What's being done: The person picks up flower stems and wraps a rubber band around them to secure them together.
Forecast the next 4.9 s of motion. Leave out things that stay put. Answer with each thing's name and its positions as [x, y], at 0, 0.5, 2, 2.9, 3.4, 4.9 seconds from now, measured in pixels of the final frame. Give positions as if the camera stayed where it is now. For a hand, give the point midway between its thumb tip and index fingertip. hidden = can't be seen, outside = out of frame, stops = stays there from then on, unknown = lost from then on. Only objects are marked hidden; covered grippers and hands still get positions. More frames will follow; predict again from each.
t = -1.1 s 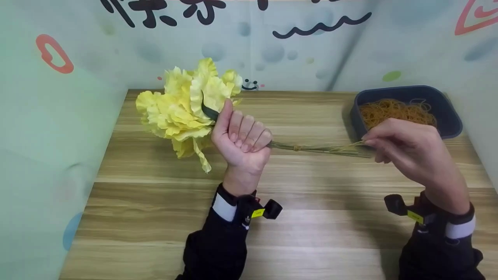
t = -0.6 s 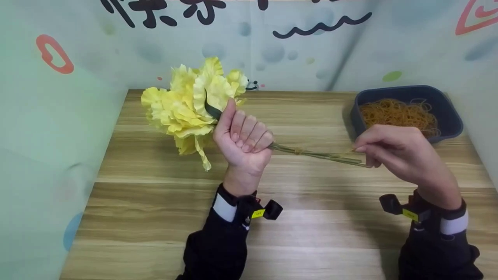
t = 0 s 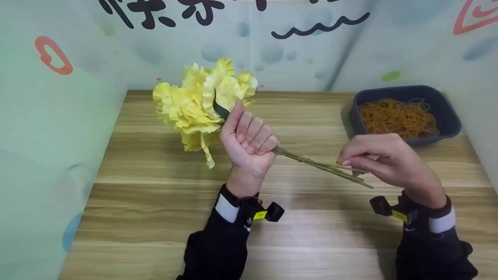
bunch of yellow artificial flowers: [219, 115] [228, 115] [222, 123] [221, 125] [221, 126] [276, 83]
left hand: [238, 114] [246, 116] [242, 118] [241, 117] [240, 117] [292, 109]
right hand: [342, 157] [322, 162] [329, 142] [303, 144] [299, 148] [300, 162]

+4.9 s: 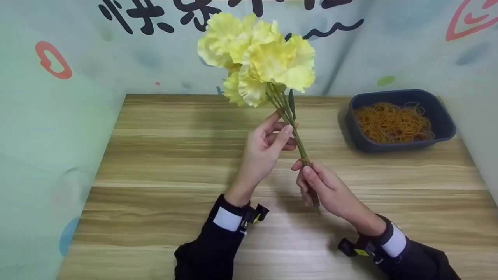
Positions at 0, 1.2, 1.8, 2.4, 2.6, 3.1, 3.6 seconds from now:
bunch of yellow artificial flowers: [272, 87] [289, 101] [290, 115] [292, 129] [292, 133] [292, 136] [292, 137]
tan rubber band: [305, 162] [293, 174] [292, 182] hidden hidden hidden hidden
left hand: [289, 113] [289, 126] [289, 135] [292, 146] [292, 148] [293, 152] [292, 153]
right hand: [296, 165] [288, 168] [288, 170] [290, 169] [290, 170] stops

